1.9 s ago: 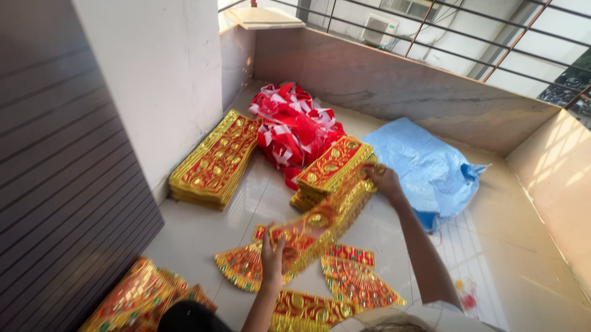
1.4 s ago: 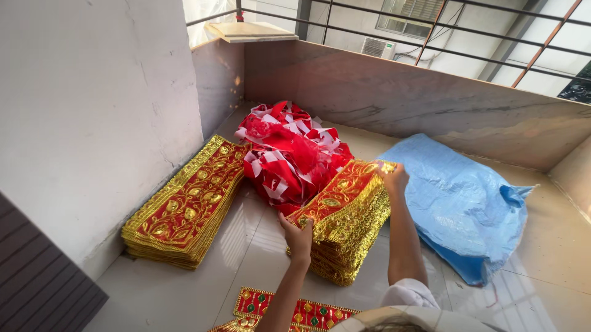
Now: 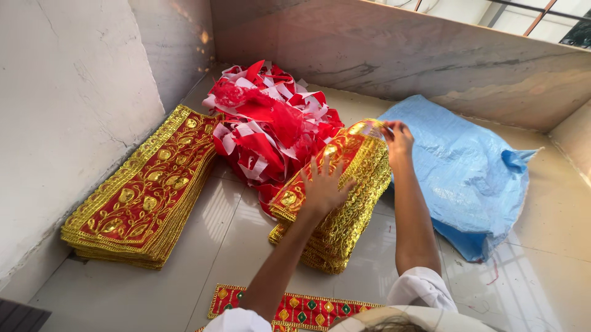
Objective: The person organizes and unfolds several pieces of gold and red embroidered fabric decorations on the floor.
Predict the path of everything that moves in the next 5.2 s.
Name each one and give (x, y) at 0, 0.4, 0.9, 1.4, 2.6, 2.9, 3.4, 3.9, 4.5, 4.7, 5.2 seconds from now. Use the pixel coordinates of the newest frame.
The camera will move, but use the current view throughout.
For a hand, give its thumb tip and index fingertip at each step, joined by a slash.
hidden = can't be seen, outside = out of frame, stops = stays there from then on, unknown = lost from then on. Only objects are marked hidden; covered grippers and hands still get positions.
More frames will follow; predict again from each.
long red and gold embroidered panel: (331, 168) (325, 160) (372, 212) stops
small red fabric scrap: hidden hidden (401, 147) (491, 271) outside stops
left hand: (354, 181)/(340, 159) (353, 190)/(337, 170) (350, 193)/(336, 175) (348, 187)/(331, 167) outside outside outside outside outside outside unknown
right hand: (398, 119)/(392, 121) (375, 124)/(370, 126) (404, 143)/(399, 149) (467, 272)/(483, 277) outside outside outside outside outside outside outside

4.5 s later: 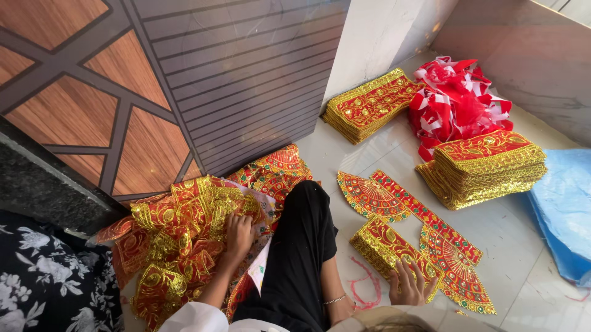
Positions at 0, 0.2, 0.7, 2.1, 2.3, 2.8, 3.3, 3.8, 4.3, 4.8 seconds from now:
short red and gold embroidered strip: hidden hidden (313, 223) (438, 261) (436, 262) (436, 262) (431, 256) (430, 254) (409, 270) (409, 270)
bunch of loose red and gold fabric strips: (189, 226) (189, 226) (189, 226) (189, 226) (189, 226) (189, 226) (189, 226) (189, 226) (189, 226) (176, 227)
left hand: (255, 226)/(252, 215) (251, 222)/(248, 218) (293, 204)/(300, 203) (368, 231)/(374, 219) (365, 231)/(373, 221) (364, 233)/(372, 225) (364, 229)/(365, 218) (363, 231)/(365, 218) (345, 223)/(348, 211) (225, 229)/(192, 203)
right hand: (391, 271)/(398, 261) (390, 268)/(395, 259) (379, 264)/(361, 258) (423, 282)/(434, 274) (426, 285)/(436, 277) (425, 287)/(435, 280) (421, 284)/(438, 283) (420, 289)/(441, 293) (431, 282)/(439, 282) (379, 257)/(384, 249)

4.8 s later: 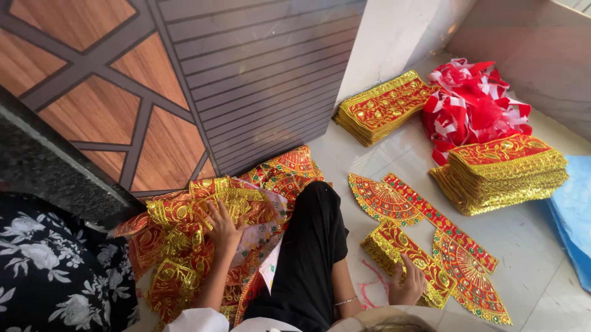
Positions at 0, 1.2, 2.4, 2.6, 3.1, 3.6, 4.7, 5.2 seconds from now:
bunch of loose red and gold fabric strips: (203, 221) (284, 209) stops
short red and gold embroidered strip: hidden hidden (409, 250) (415, 245) (458, 252) (430, 259) (421, 259) (426, 255)
left hand: (247, 227)/(218, 200) (315, 252)/(310, 213) (379, 248)/(392, 244) (408, 241)/(416, 241) (449, 235)/(457, 237) (394, 229)/(392, 218) (382, 230)/(385, 222) (311, 227)/(303, 205)
right hand: (399, 263)/(404, 255) (407, 269)/(411, 261) (410, 269)/(425, 257) (422, 285)/(435, 268) (462, 291)/(439, 267) (450, 288)/(460, 291) (446, 292)/(451, 287) (397, 267)/(398, 258)

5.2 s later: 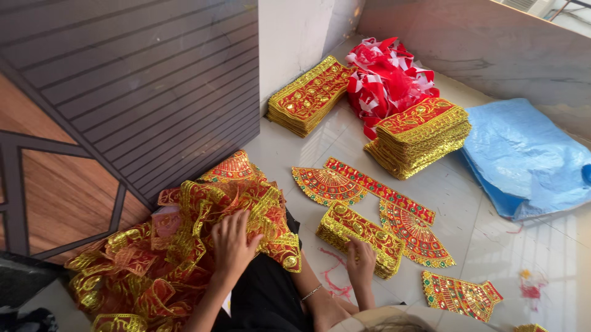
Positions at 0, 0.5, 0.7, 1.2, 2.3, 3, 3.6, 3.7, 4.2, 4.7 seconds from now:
short red and gold embroidered strip: hidden (248, 225) (263, 223) (382, 245) (377, 226) (368, 232) stops
short red and gold embroidered strip: hidden hidden hidden hidden hidden hidden hidden hidden (231, 233) (250, 225)
left hand: (261, 232)/(246, 212) (267, 212)/(265, 203) (288, 204)/(287, 196) (364, 277)/(369, 272) (343, 210)/(342, 205) (334, 212)/(333, 206) (334, 212)/(334, 211) (339, 211)/(338, 210) (261, 222)/(257, 214) (238, 224)/(237, 223)
right hand: (351, 246)/(350, 238) (335, 251)/(331, 246) (341, 257)/(333, 252) (401, 251)/(390, 235) (406, 250)/(408, 245) (391, 252)/(404, 247) (398, 254)/(403, 251) (403, 253)/(410, 248) (367, 244)/(368, 238) (356, 242)/(352, 237)

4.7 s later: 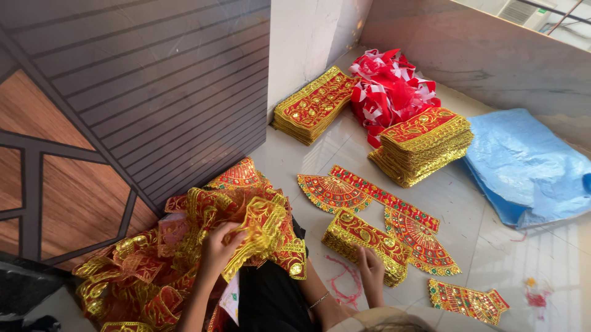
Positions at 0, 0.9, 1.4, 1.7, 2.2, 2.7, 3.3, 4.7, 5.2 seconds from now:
short red and gold embroidered strip: (256, 233) (381, 230) (385, 232) (387, 238) (385, 238) (385, 238) (391, 237) stops
short red and gold embroidered strip: hidden (265, 238) (265, 238) (265, 238) (265, 238) (265, 238) (267, 237) (421, 258) (357, 251)
red and gold embroidered band: hidden hidden hidden hidden hidden hidden hidden (358, 249) (245, 212)
left hand: (244, 233)/(242, 232) (345, 212)/(348, 207) (351, 207)/(347, 201) (351, 214)/(346, 208) (342, 214)/(341, 209) (337, 214)/(339, 208) (301, 240)/(296, 222) (341, 226)/(350, 226) (240, 189)/(246, 185)
right hand: (361, 250)/(357, 245) (415, 246)/(416, 239) (412, 261)/(419, 252) (405, 263)/(411, 253) (402, 266)/(407, 259) (400, 265)/(406, 262) (390, 255)/(391, 253) (440, 275)/(434, 256) (377, 261)/(370, 248)

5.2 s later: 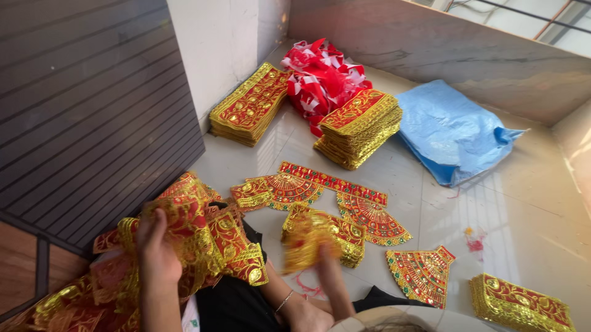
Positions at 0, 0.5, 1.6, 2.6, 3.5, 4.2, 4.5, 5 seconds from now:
short red and gold embroidered strip: (307, 242) (254, 244) (336, 218) (355, 234) stops
red and gold embroidered band: (180, 232) (183, 264) stops
short red and gold embroidered strip: (253, 194) (253, 194) (253, 194) (248, 193) (310, 198) (334, 221) (327, 223) (364, 233)
left hand: (162, 211)/(170, 205) (257, 214)/(266, 210) (295, 212)/(290, 199) (246, 211)/(233, 190) (296, 200)/(297, 196) (317, 213)/(314, 208) (311, 203)/(310, 216) (351, 254)/(350, 226)
right hand: (328, 246)/(320, 235) (303, 254)/(268, 241) (351, 234)/(356, 223) (348, 231)/(351, 224) (343, 243)/(341, 236) (317, 238)/(318, 232) (332, 237)/(337, 228) (352, 248)/(341, 235)

